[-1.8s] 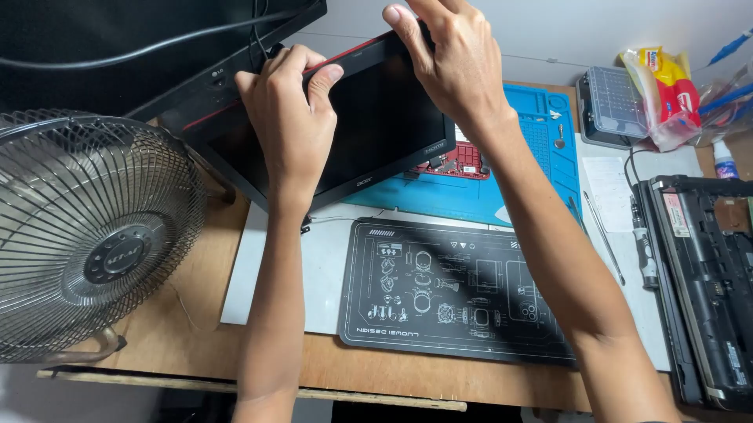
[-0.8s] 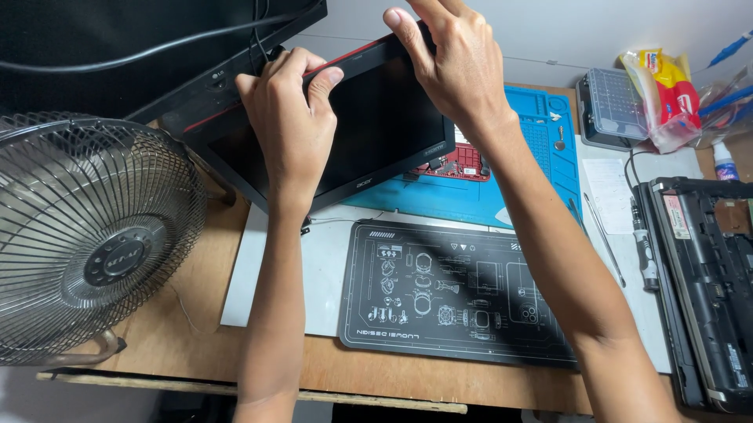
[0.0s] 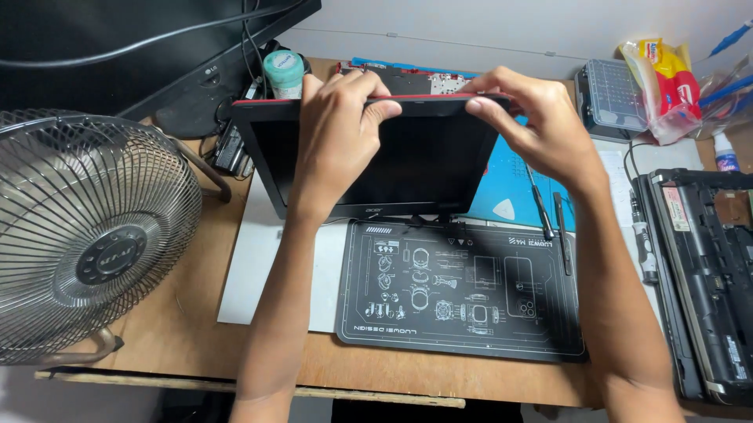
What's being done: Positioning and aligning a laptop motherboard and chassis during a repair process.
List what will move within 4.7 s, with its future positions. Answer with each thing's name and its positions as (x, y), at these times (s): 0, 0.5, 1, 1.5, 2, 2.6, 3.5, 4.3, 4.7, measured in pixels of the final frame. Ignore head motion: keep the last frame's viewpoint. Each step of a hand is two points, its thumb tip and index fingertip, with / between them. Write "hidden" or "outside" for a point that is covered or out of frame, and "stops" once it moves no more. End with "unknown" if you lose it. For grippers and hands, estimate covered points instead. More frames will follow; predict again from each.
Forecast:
Acer laptop screen assembly with red lid: (374, 162) (395, 169) (393, 176) (394, 176) (395, 178) (396, 180) (397, 173) (436, 199) (435, 197)
left hand: (396, 103)/(383, 112) (422, 121)/(415, 123) (469, 130)/(453, 125) (466, 116)/(453, 130) (482, 124)/(472, 140) (464, 130)/(465, 148) (392, 120)/(396, 133) (416, 144)/(413, 149) (414, 134)/(408, 151)
right hand: (469, 104)/(465, 99) (511, 126)/(509, 122) (508, 137)/(504, 131) (520, 139)/(525, 133) (506, 152)/(510, 142) (494, 153)/(501, 146) (473, 129)/(470, 121) (472, 144)/(480, 153) (451, 143)/(456, 145)

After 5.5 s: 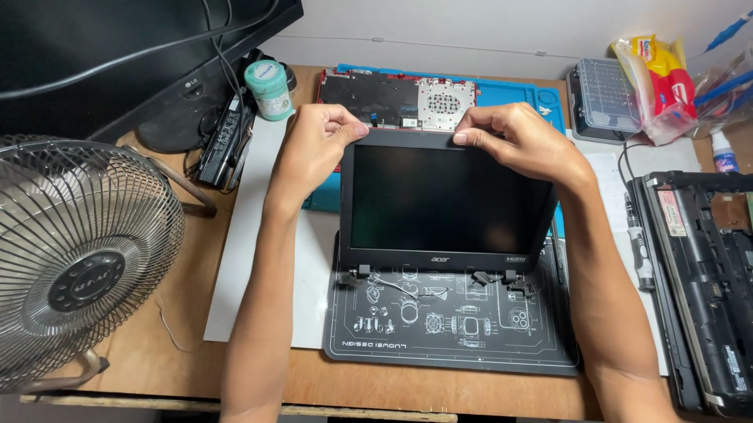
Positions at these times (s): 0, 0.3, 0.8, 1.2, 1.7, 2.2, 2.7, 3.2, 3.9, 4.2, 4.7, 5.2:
Acer laptop screen assembly with red lid: (448, 201) (449, 202) (454, 194) (460, 195) (460, 221) (436, 215) (418, 212) (417, 211) (415, 207) (417, 211) (420, 220) (420, 224)
left hand: (362, 123)/(369, 131) (363, 126)/(367, 134) (369, 133)/(374, 134) (374, 133)/(379, 140) (381, 174)/(384, 163) (343, 182)/(344, 174) (326, 173)/(329, 166) (323, 178)/(325, 173) (319, 173)/(322, 169) (321, 173)/(325, 168) (332, 187)/(321, 178) (328, 196)/(314, 174)
right hand: (455, 135)/(465, 147) (452, 137)/(462, 149) (464, 128)/(473, 144) (474, 130)/(484, 146) (472, 156)/(479, 170) (490, 152)/(500, 127) (520, 188)/(505, 216) (521, 198)/(503, 217) (522, 199)/(504, 218) (517, 197)/(502, 227) (518, 195)/(499, 209) (509, 203)/(492, 199)

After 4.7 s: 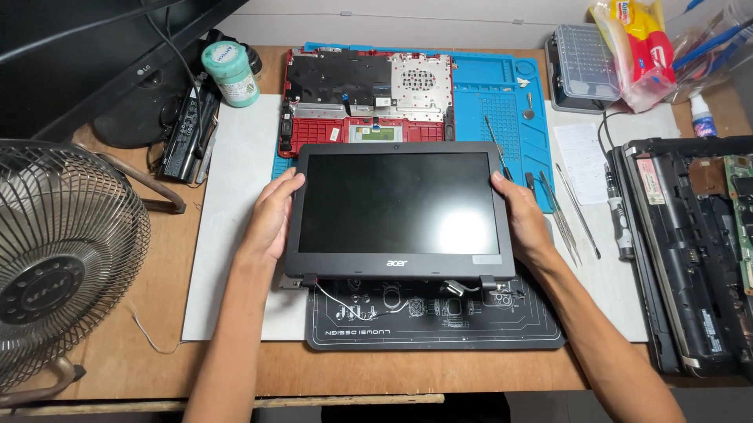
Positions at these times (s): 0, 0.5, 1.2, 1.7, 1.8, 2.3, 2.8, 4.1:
Acer laptop screen assembly with red lid: (397, 204) (397, 209) (385, 211) (382, 209) (381, 208) (380, 215) (378, 218) (401, 201)
left hand: (303, 176)/(293, 166) (299, 186)/(285, 163) (346, 137)/(334, 119) (413, 142)/(405, 153) (414, 140)/(405, 153) (427, 154)/(411, 150) (428, 146)/(423, 155) (328, 135)/(334, 143)
right hand: (493, 173)/(474, 189) (486, 181)/(469, 178) (482, 194)/(470, 175) (475, 195)/(462, 168) (474, 195)/(462, 168) (471, 196)/(458, 166) (472, 199)/(461, 165) (500, 225)/(452, 198)

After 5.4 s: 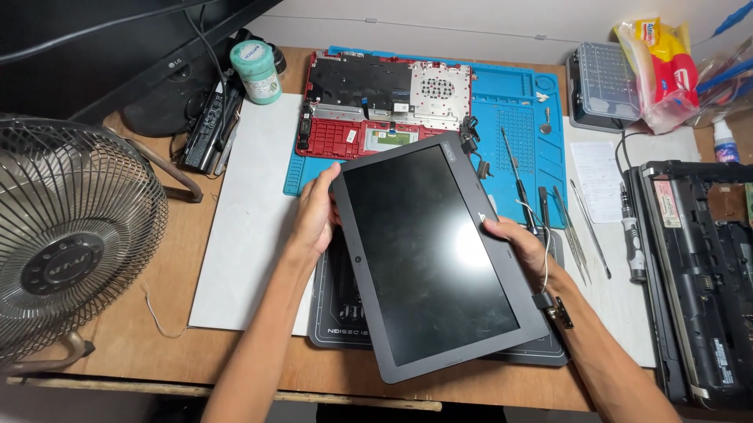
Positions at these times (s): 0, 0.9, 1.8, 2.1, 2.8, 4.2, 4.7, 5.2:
Acer laptop screen assembly with red lid: (429, 251) (425, 255) (430, 265) (433, 283) (434, 225) (470, 157) (471, 153) (479, 148)
left hand: (338, 166)/(336, 180) (342, 172)/(347, 176) (349, 182)/(342, 193) (356, 199)/(361, 208) (365, 185)/(372, 192) (355, 175)/(361, 195) (377, 186)/(378, 205) (397, 206)/(399, 217)
right hand: (488, 221)/(472, 223) (478, 233)/(470, 226) (481, 235)/(469, 229) (479, 246)/(468, 235) (496, 220)/(487, 219) (504, 215)/(502, 186) stops

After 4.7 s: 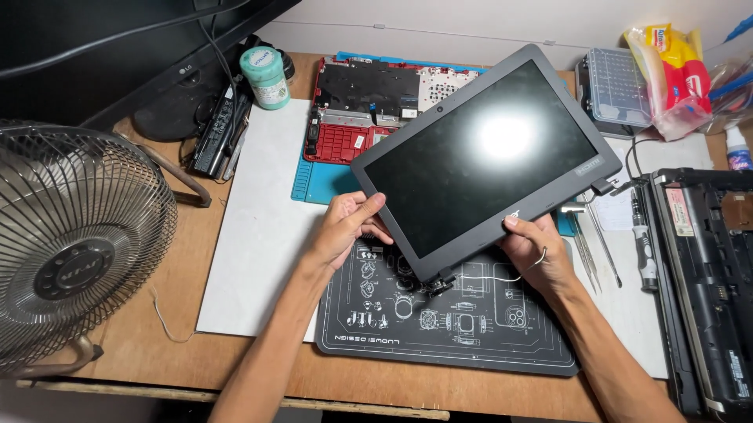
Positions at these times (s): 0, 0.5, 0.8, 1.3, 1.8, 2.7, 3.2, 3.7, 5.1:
Acer laptop screen assembly with red lid: (480, 161) (488, 156) (488, 158) (478, 172) (473, 177) (498, 144) (486, 156) (465, 152) (468, 142)
left hand: (385, 193)/(386, 212) (405, 213)/(407, 224) (403, 208)/(408, 219) (398, 204)/(402, 222) (397, 209)/(395, 228) (420, 236)/(424, 233) (413, 215)/(423, 206) (399, 211)/(397, 200) (402, 213)/(401, 186)
right hand: (510, 222)/(509, 191) (511, 223)/(512, 194) (511, 223)/(514, 190) (515, 215)/(512, 179) (520, 211)/(513, 176) (508, 218)/(507, 187) (502, 225)/(501, 193) (529, 285)/(458, 228) (497, 235)/(481, 221)

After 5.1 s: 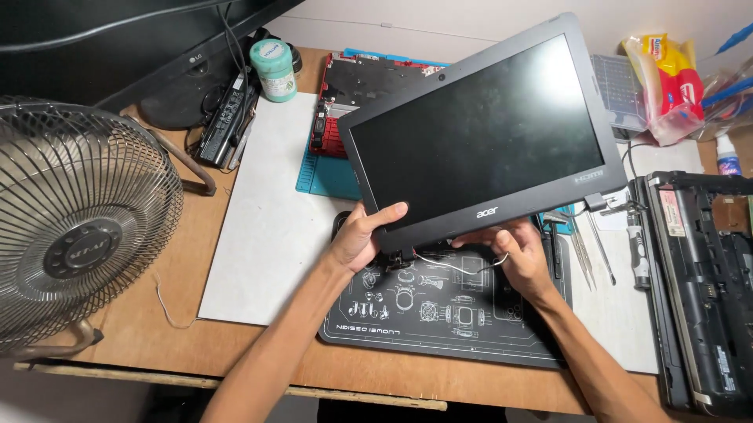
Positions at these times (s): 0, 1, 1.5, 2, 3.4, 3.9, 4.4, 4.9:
Acer laptop screen assembly with red lid: (473, 139) (498, 145) (497, 144) (509, 140) (501, 140) (489, 144) (474, 148) (473, 144)
left hand: (407, 207)/(406, 181) (420, 247)/(422, 232) (429, 257)/(430, 228) (432, 236)/(430, 221) (442, 229)/(442, 217) (452, 240)/(451, 232) (435, 230)/(438, 225) (434, 228)/(435, 220)
right hand: (498, 230)/(483, 217) (492, 223)/(493, 203) (490, 225)/(492, 207) (498, 218)/(499, 202) (484, 220)/(490, 198) (476, 232)/(484, 208) (515, 210)/(511, 207) (535, 194)/(529, 200)

